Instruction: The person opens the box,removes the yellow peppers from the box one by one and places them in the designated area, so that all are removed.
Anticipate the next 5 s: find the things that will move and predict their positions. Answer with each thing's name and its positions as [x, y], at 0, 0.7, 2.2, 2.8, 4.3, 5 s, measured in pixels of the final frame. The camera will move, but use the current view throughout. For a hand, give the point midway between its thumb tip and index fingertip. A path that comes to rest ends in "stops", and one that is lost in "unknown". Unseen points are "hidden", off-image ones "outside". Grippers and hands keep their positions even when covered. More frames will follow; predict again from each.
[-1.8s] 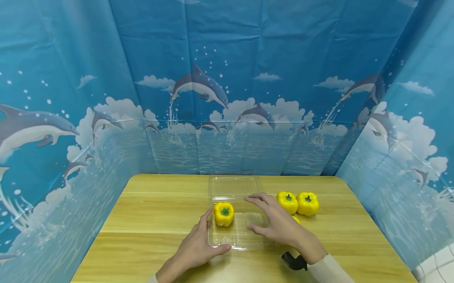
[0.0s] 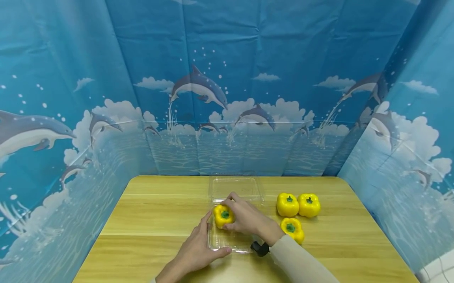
yellow bell pepper: [224, 216] [226, 217] [237, 213] [247, 209] [270, 208] [287, 208]
right hand: [228, 216] [230, 217] [241, 213] [251, 211] [272, 208] [290, 208]

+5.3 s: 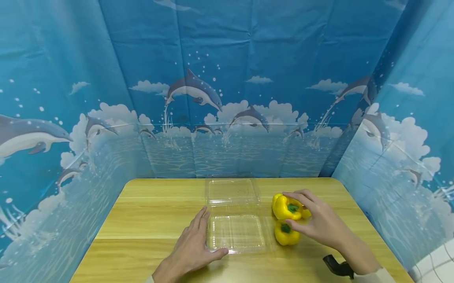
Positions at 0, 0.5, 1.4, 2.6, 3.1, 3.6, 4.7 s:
yellow bell pepper: [289, 208] [299, 208] [312, 214] [311, 222] [310, 224] [311, 226] [310, 228]
right hand: [291, 208] [300, 207] [315, 213] [313, 220] [311, 223] stops

